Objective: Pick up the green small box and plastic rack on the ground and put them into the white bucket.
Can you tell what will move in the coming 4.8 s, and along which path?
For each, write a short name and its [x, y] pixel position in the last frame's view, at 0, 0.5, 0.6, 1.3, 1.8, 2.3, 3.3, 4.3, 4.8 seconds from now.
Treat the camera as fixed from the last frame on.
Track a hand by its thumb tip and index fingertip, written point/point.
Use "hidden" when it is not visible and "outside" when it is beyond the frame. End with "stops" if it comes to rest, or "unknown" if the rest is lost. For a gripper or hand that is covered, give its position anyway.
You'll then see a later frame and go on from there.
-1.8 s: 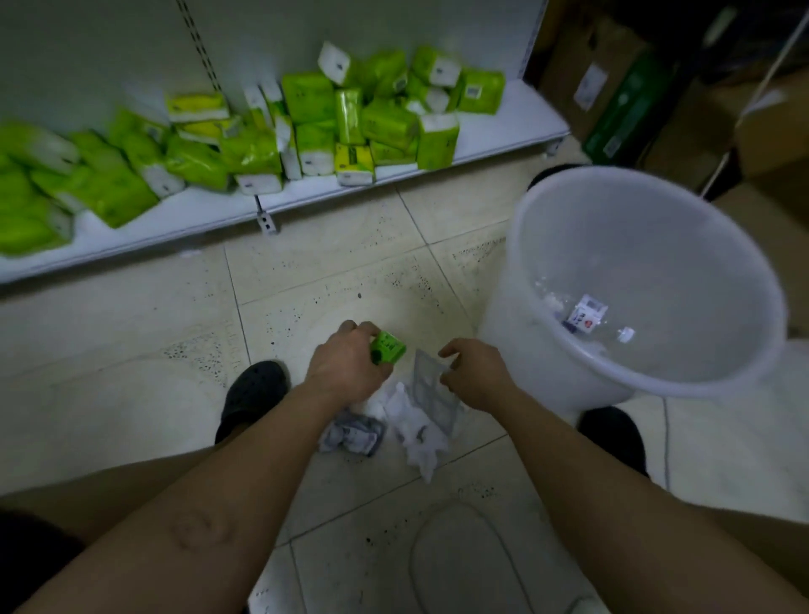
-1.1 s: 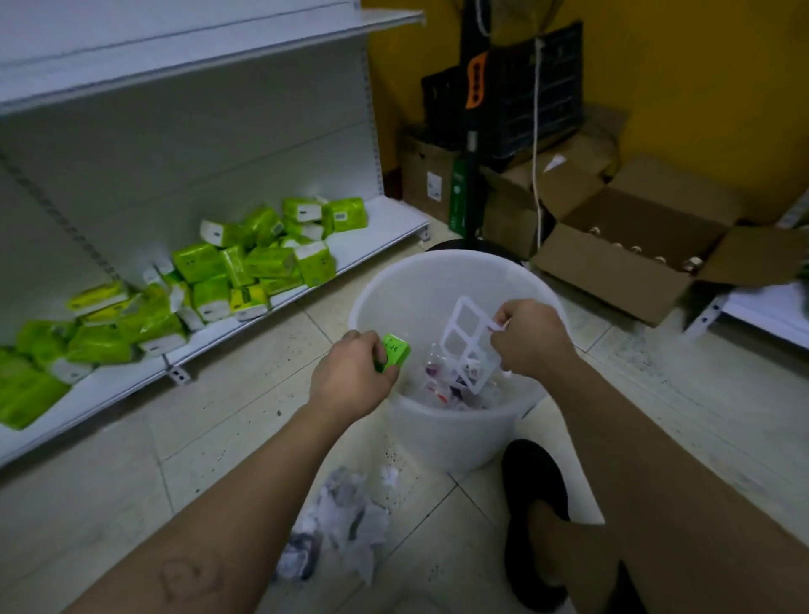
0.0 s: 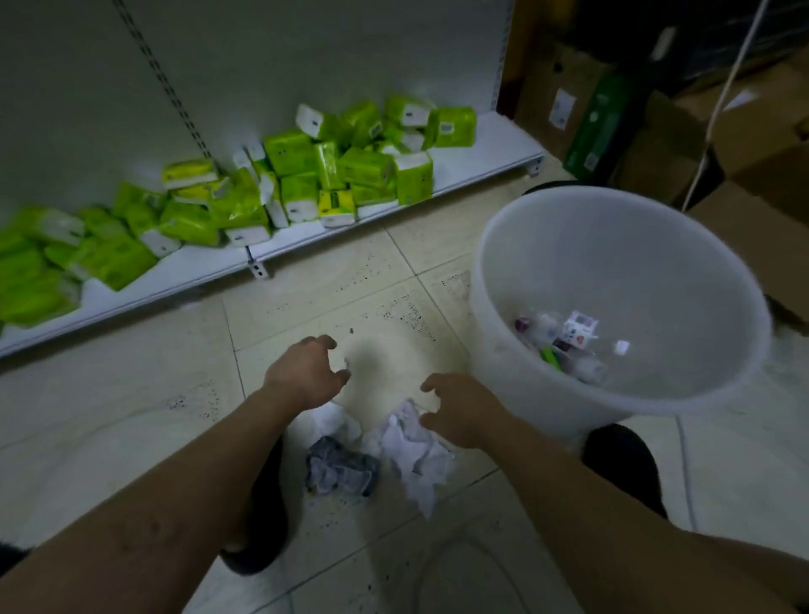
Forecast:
small white paper scrap: hidden hidden hidden hidden [450, 411] [444, 303] hidden [385, 357] [383, 381]
left hand: [349, 369]/[331, 339] [363, 341]/[352, 324] [359, 337]/[350, 319] [380, 354]/[381, 355] [405, 384]/[404, 383] [400, 306]/[402, 301] [435, 363]/[419, 355] [339, 421]/[321, 397] [331, 420]/[325, 418]
right hand: [419, 415]/[421, 382] [403, 372]/[409, 355] [402, 368]/[408, 350] [448, 403]/[447, 390] [455, 409]/[454, 412] [454, 314]/[453, 307] [506, 376]/[507, 339] [384, 389]/[384, 372] [395, 389]/[399, 389]

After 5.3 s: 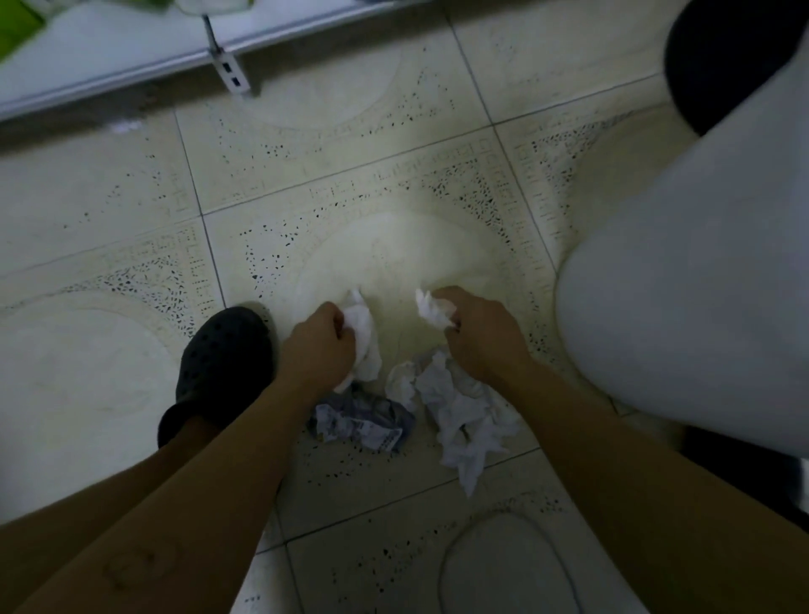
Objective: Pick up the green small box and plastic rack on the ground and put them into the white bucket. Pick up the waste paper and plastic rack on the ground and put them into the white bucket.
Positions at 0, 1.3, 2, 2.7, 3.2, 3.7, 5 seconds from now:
white plastic rack: hidden hidden hidden [459, 372] [449, 365] [468, 397] outside
small white paper scrap: [434, 308] outside hidden hidden hidden hidden hidden
white tissue piece: [360, 335] outside hidden hidden hidden hidden hidden
white tissue piece: [361, 353] [361, 353] [361, 353] [362, 327] [366, 348] [405, 364] [641, 330]
left hand: [345, 323]/[341, 335] outside [583, 475]/[522, 377] [377, 371]/[354, 342] [361, 353]/[355, 343] [397, 374]/[386, 393] outside

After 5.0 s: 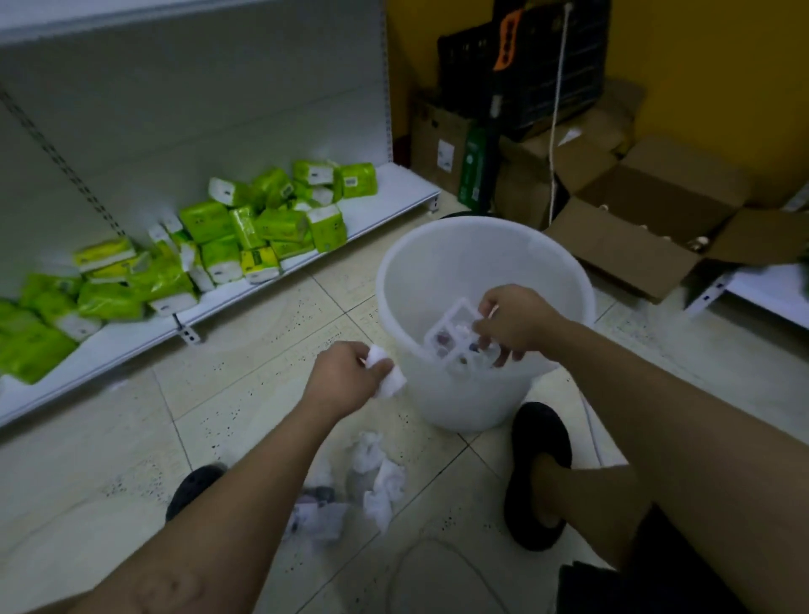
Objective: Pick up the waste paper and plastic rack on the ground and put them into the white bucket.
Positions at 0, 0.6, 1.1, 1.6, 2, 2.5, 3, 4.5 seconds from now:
white tissue piece: [386, 372] [350, 591] [350, 591] [354, 567] [364, 561] [343, 463] [399, 325] hidden
crumpled white tissue: [378, 509] [378, 509] [378, 509] [380, 509] [391, 544] [380, 462] [487, 322] hidden
left hand: [391, 357]/[381, 371] [416, 373]/[395, 346] [352, 555]/[332, 526] [362, 573]/[330, 560] [354, 569]/[343, 570] [343, 462]/[339, 471] [387, 334]/[375, 346] [315, 501]/[288, 492]
right hand: [475, 325]/[479, 326] [462, 338]/[469, 309] [395, 533]/[400, 505] [376, 517]/[384, 481] [385, 529]/[392, 532] [379, 460]/[388, 456] [488, 320]/[495, 316] [373, 487]/[382, 475]

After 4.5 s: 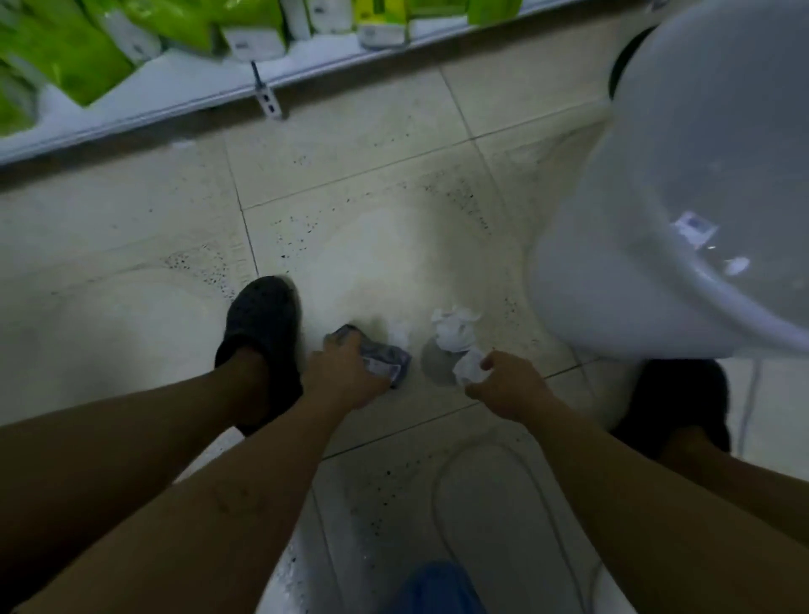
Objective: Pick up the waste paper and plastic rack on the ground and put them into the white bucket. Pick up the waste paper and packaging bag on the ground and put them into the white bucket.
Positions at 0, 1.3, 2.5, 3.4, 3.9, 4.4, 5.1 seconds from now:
crumpled white tissue: [471, 367] [474, 340] hidden hidden hidden hidden hidden
crumpled gray packaging bag: [375, 358] [407, 315] [703, 264] stops
small white tissue wad: [399, 334] [399, 334] [399, 334] [399, 334] [401, 339] [406, 338] [502, 185]
translucent gray plastic disc: [439, 362] [439, 362] [439, 362] [439, 362] [433, 354] [437, 373] [607, 200]
left hand: [397, 374]/[365, 346] [427, 315]/[399, 317] [672, 257]/[639, 190] [401, 359]/[389, 332] [397, 341]/[399, 325] [408, 336]/[407, 333] [485, 201]/[499, 166]
right hand: [470, 383]/[480, 371] [514, 352]/[525, 352] outside [435, 397]/[447, 376] [423, 369]/[455, 316] [459, 371]/[460, 368] [682, 194]/[656, 204]

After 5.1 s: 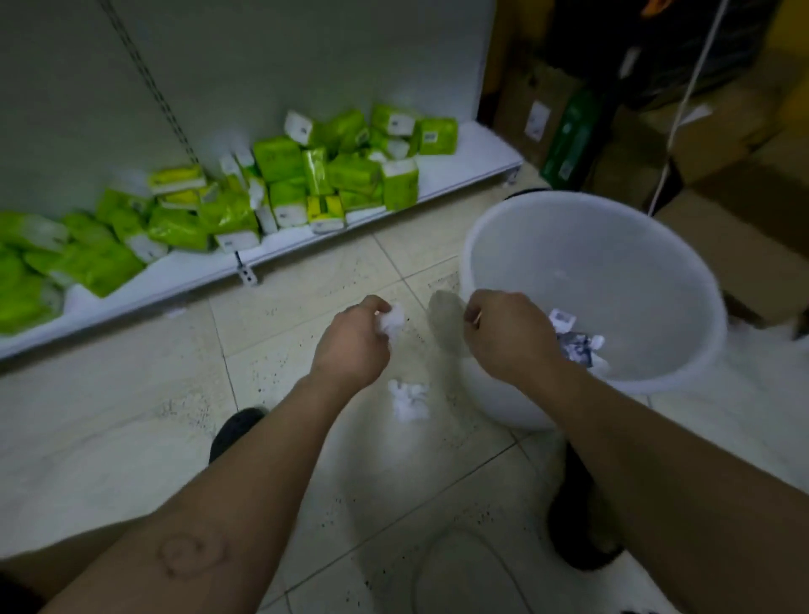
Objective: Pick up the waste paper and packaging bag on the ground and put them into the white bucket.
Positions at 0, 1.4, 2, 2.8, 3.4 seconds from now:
twisted white tissue scrap: [406, 394] [406, 394] [406, 394] [384, 384] [414, 308]
folded white tissue scrap: [412, 410] [412, 410] [412, 410] [416, 401] [466, 320]
left hand: [383, 331]/[389, 311] [403, 410]/[387, 370] [397, 406]/[395, 377] [377, 392]/[377, 393] [411, 323]/[408, 321]
right hand: [475, 314]/[470, 320] [441, 419]/[443, 371] [415, 422]/[432, 409] [419, 399]/[417, 403] [472, 330]/[473, 324]

